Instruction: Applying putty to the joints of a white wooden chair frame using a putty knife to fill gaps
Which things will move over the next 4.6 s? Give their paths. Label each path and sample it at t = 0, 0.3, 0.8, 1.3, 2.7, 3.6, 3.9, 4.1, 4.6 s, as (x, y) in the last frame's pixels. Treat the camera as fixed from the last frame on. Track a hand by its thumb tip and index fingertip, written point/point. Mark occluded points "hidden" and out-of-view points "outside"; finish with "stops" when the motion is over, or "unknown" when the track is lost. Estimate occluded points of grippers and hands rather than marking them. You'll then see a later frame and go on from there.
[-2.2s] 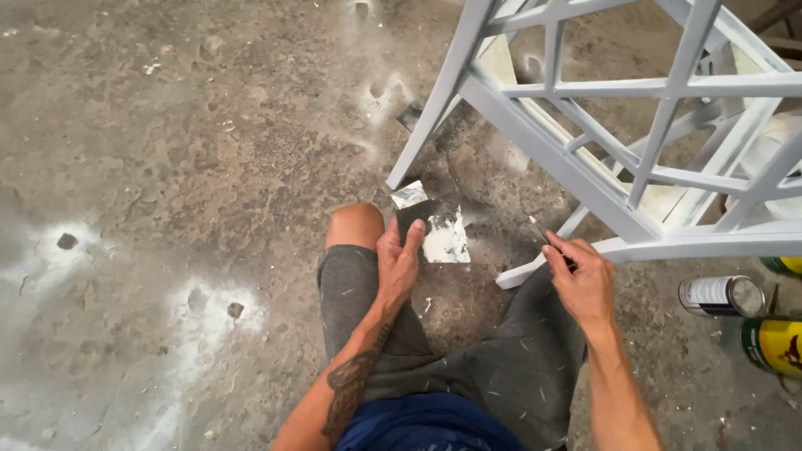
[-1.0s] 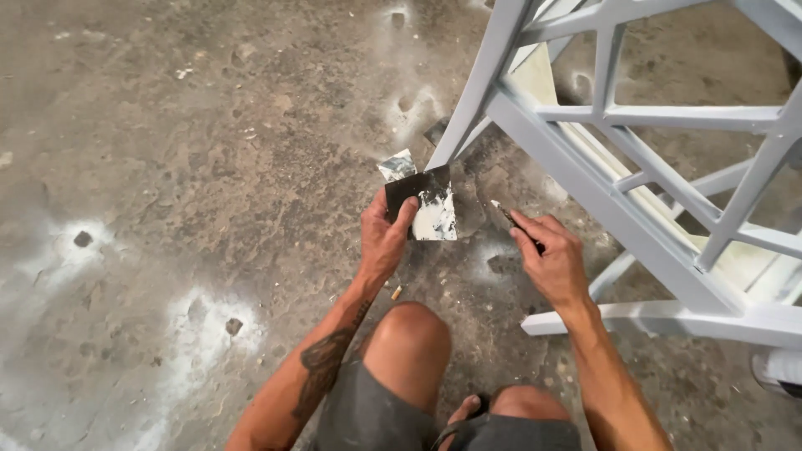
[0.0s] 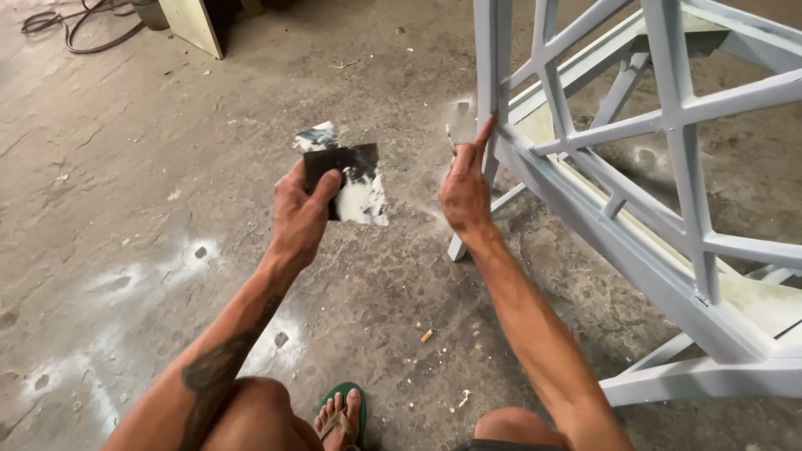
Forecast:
wide dark scraper plate with white putty: (347, 184) (337, 190) (366, 156) (347, 162) (338, 160) (343, 162) stops
small flat putty knife: (317, 139) (311, 141) (343, 113) (327, 117) (304, 122) (310, 123) stops
thin narrow putty applicator knife: (451, 143) (451, 162) (445, 142) (398, 185) (478, 149) (473, 151) (475, 155) (481, 155) (484, 143)
left hand: (344, 170)/(344, 172) (334, 173)/(333, 172) (358, 142)/(358, 143) (339, 149)/(343, 146) (323, 148)/(323, 157) (326, 153)/(327, 160) (327, 153)/(327, 161) (331, 147)/(332, 156) (333, 149)/(332, 159)
right hand: (455, 161)/(454, 146) (457, 179)/(452, 170) (458, 162)/(444, 137) (413, 206)/(398, 186) (482, 129)/(494, 111) (483, 124)/(495, 107) (485, 137)/(498, 119) (492, 139)/(508, 121) (482, 120)/(495, 107)

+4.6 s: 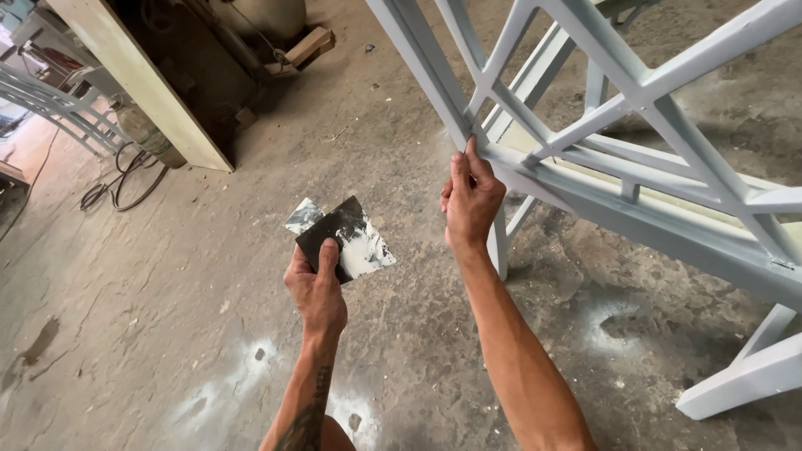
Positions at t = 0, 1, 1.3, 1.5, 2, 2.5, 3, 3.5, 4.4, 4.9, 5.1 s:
small flat putty knife: (305, 218) (309, 217) (310, 218) (309, 218) (308, 218) (305, 218) (307, 216) (300, 219) (290, 222) stops
thin narrow putty applicator knife: (470, 175) (477, 175) (484, 157) (483, 161) (475, 179) (472, 184) (473, 186) (470, 185) (475, 173) stops
right hand: (458, 156)/(468, 138) (462, 162)/(473, 140) (475, 172)/(487, 149) (482, 166)/(488, 139) (472, 154)/(478, 130) (471, 163)/(479, 139) (473, 165)/(479, 142) (470, 166)/(476, 142) stops

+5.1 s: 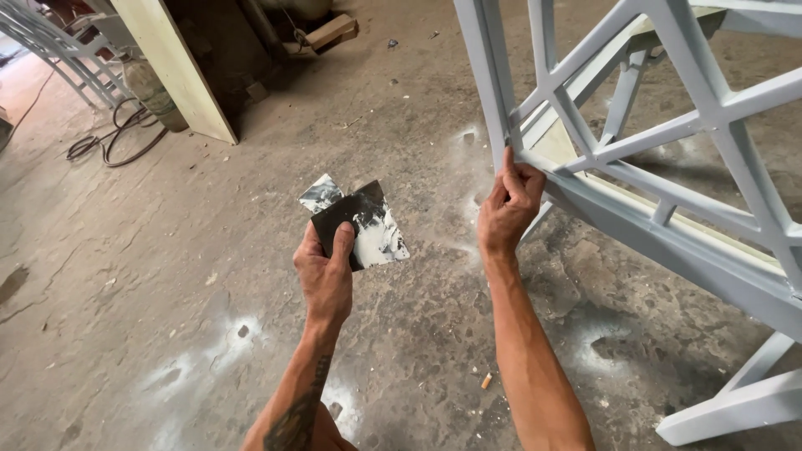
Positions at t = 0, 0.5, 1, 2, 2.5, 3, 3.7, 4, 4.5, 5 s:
wide dark scraper plate with white putty: (361, 227) (349, 232) (361, 231) (363, 236) (365, 236) (359, 236) (360, 233) (355, 233) (350, 235) (344, 235)
small flat putty knife: (321, 194) (307, 200) (316, 197) (322, 201) (325, 200) (317, 202) (314, 200) (309, 199) (304, 202) (298, 201)
thin narrow putty applicator knife: (505, 182) (500, 191) (492, 79) (509, 57) (517, 46) (517, 50) (514, 39) (513, 34) (499, 44) (485, 46)
left hand: (348, 220)/(349, 223) (334, 222)/(336, 224) (342, 228)/(346, 222) (346, 232)/(351, 223) (350, 232)/(354, 219) (342, 234)/(347, 222) (344, 227)/(349, 213) (337, 229)/(341, 218) (333, 229)/(338, 215) (328, 230)/(335, 218)
right hand: (502, 166)/(506, 147) (501, 183)/(512, 162) (482, 105)/(502, 67) (476, 52)/(500, 1) (498, 65)/(514, 26) (502, 82)/(518, 43) (503, 77)/(512, 36) (503, 68)/(509, 35) (497, 59)/(505, 18) (486, 68)/(488, 26)

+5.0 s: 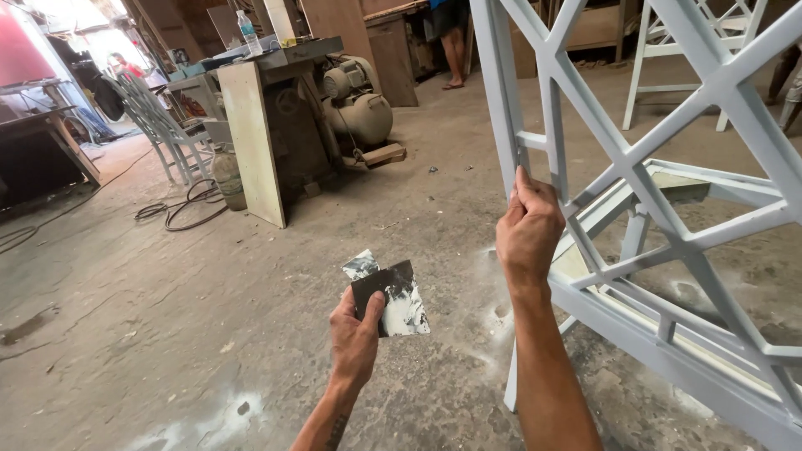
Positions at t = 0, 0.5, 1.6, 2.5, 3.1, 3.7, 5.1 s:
wide dark scraper plate with white putty: (391, 299) (385, 299) outside outside outside (558, 438) (514, 380)
small flat putty knife: (361, 266) (356, 265) outside outside outside outside outside
thin narrow putty applicator knife: (519, 178) (510, 177) outside outside outside stops
left hand: (380, 292)/(385, 285) (375, 292)/(380, 283) outside outside outside (528, 404)/(526, 393) (502, 366)/(504, 360)
right hand: (518, 192)/(521, 167) (514, 201)/(511, 177) outside outside outside outside outside

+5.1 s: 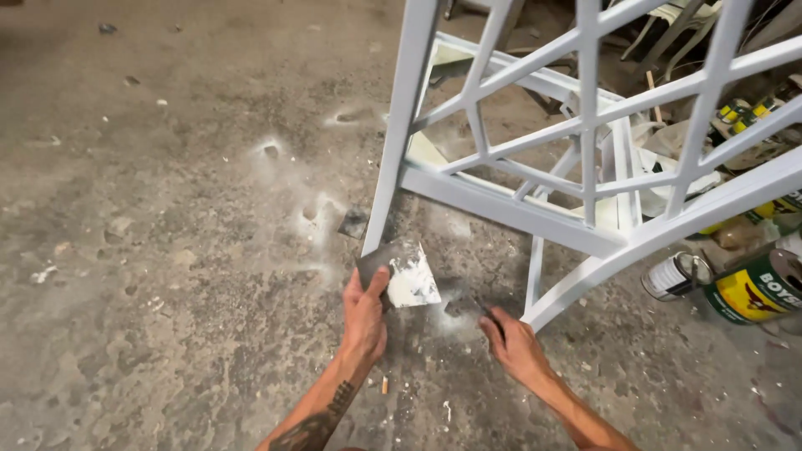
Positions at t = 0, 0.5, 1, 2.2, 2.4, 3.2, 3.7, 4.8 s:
wide dark scraper plate with white putty: (400, 274) (442, 238) (509, 247) (519, 239) (498, 178) (411, 96) (383, 145) (384, 144)
small flat putty knife: (490, 318) (540, 278) (587, 278) (534, 295) (541, 283) (554, 196) (557, 182) (557, 193)
left hand: (385, 268)/(381, 262) (437, 228)/(422, 212) (507, 234)/(499, 212) (520, 250)/(516, 225) (494, 186)/(483, 167) (382, 59)/(395, 33) (366, 111)/(375, 100) (364, 116)/(367, 114)
right hand: (484, 320)/(486, 326) (533, 290)/(532, 253) (583, 285)/(581, 254) (523, 300)/(510, 283) (530, 298)/(521, 268) (572, 189)/(572, 191) (576, 178)/(569, 187) (585, 184)/(561, 196)

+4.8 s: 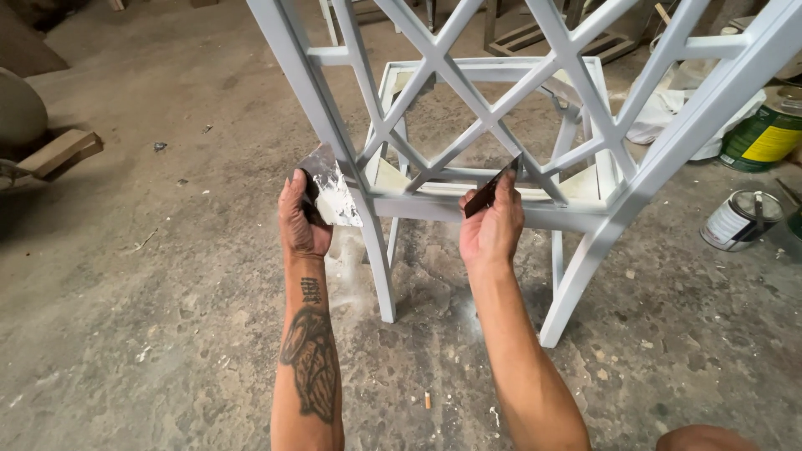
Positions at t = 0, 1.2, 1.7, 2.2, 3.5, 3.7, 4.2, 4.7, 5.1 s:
wide dark scraper plate with white putty: (327, 188) (328, 190) (311, 188) (298, 178) (332, 180) stops
small flat putty knife: (494, 185) (476, 182) (469, 293) hidden (662, 90) (669, 91) (652, 89) (604, 108) (603, 105)
left hand: (301, 171)/(304, 168) (302, 172)/(305, 167) (282, 171)/(289, 165) (269, 164)/(271, 162) unknown
right hand: (514, 170)/(501, 186) (493, 161)/(484, 181) (463, 303)/(474, 301) unknown

